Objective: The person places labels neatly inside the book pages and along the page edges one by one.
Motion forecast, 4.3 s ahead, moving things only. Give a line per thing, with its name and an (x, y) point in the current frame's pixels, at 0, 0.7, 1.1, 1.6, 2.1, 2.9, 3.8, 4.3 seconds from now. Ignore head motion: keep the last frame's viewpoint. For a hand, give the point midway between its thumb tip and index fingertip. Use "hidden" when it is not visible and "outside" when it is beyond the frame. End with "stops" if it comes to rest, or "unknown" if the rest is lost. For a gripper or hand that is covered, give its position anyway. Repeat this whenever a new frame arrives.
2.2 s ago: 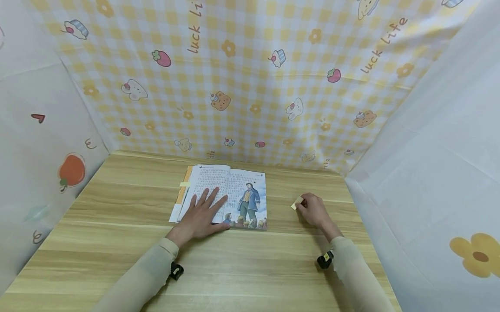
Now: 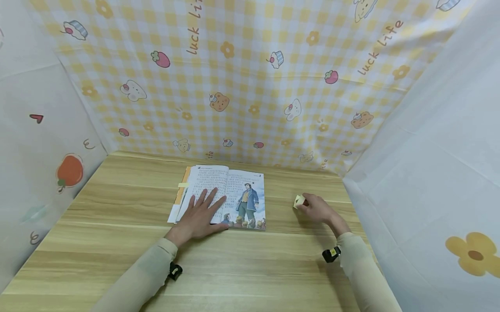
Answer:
yellow sticky label: (299, 200) (298, 202) (297, 202) (293, 201) (291, 197) (288, 199) (284, 198) (282, 196)
right hand: (296, 208) (295, 209) (294, 209) (291, 206) (285, 199) (281, 200) (275, 200) (273, 197)

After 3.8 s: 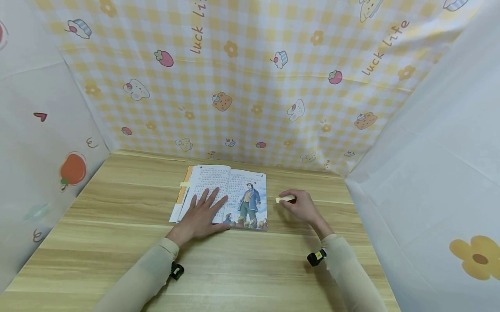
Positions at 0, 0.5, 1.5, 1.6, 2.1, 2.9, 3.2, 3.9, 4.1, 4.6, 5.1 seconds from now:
yellow sticky label: (286, 198) (284, 196) (277, 189) (276, 188) (272, 185) (267, 183) stops
right hand: (277, 200) (275, 198) (269, 191) (268, 190) (265, 187) (261, 185) stops

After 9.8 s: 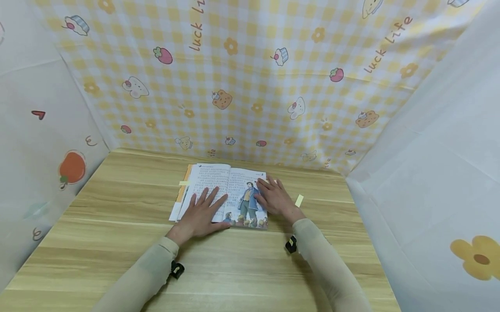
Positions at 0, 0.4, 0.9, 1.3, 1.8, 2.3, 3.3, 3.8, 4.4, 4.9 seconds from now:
yellow sticky label: hidden hidden (259, 183) (270, 183) stops

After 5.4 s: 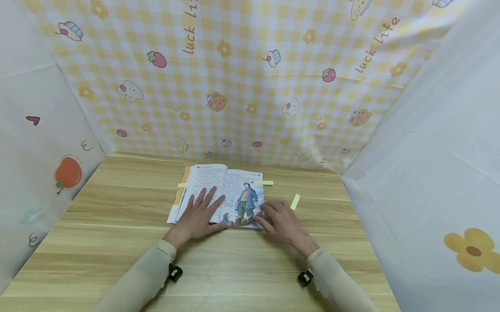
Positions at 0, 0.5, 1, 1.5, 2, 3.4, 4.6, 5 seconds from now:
right hand: (255, 216) (254, 209) (251, 208) (241, 209) (233, 213) (223, 227) (221, 232) (220, 234)

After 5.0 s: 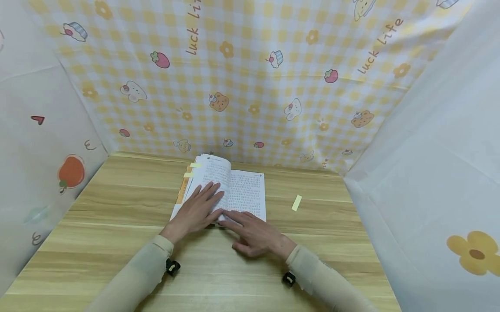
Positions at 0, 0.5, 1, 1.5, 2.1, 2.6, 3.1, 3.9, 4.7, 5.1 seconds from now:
right hand: (222, 234) (227, 236) (235, 232) (246, 226) (262, 219) (282, 205) (291, 199) stops

